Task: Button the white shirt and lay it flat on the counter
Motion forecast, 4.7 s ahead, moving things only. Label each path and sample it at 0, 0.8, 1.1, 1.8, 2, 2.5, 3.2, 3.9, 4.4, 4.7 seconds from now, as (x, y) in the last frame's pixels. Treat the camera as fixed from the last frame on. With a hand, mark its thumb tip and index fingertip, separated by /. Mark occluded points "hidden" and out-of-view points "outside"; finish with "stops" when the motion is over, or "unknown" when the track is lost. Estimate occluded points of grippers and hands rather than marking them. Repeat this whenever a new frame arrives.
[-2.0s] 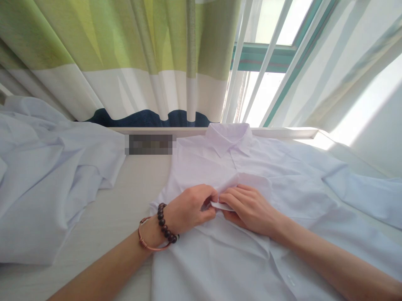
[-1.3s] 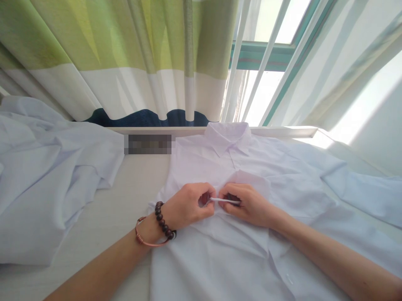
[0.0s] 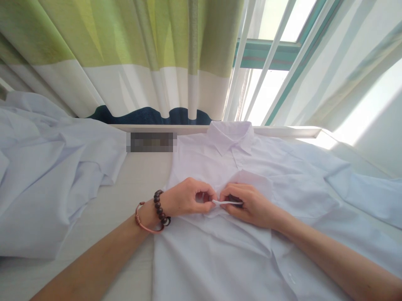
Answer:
left hand: (213, 205)/(215, 206) (214, 204)/(216, 203) (214, 203)/(216, 201) (214, 204)/(217, 202) (213, 203)/(217, 202) (213, 203)/(217, 202) (214, 203)/(217, 203) (216, 201)/(215, 199) (217, 198)/(212, 199) (213, 198)/(214, 200)

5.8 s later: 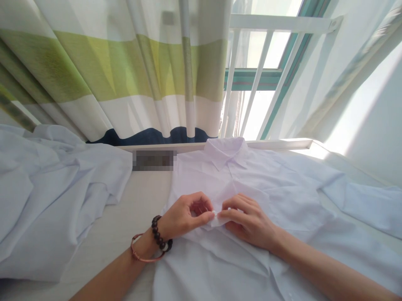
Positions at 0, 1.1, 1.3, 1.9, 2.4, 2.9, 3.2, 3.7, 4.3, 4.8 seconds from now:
white collared long-sleeve shirt: (244, 230) (258, 235) (257, 236) (248, 230) (245, 228) (246, 231) (245, 232) (242, 226) (240, 227) (245, 233)
left hand: (214, 215)/(211, 214) (212, 210)/(215, 190) (208, 203)/(210, 189) (205, 188)/(203, 173) (205, 188)/(203, 173) (205, 190)/(200, 173) (202, 184)/(193, 169) (197, 187)/(190, 171) stops
right hand: (226, 216)/(221, 221) (387, 195)/(388, 210) outside (290, 218)/(279, 195) (303, 188)/(305, 197) (307, 196)/(309, 200) (258, 187)/(258, 169) (281, 178)/(278, 167) (369, 155)/(365, 156) (241, 229)/(229, 207)

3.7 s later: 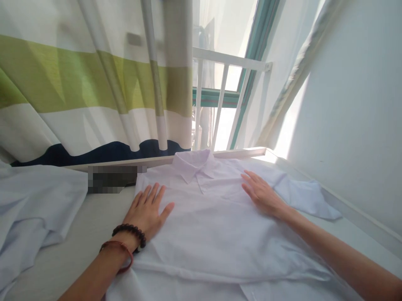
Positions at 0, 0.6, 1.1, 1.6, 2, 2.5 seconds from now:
right hand: (245, 185)/(243, 175) (298, 161)/(297, 161) (212, 240)/(201, 220) (214, 205)/(225, 210) (183, 220)/(187, 227) (183, 232)/(179, 231)

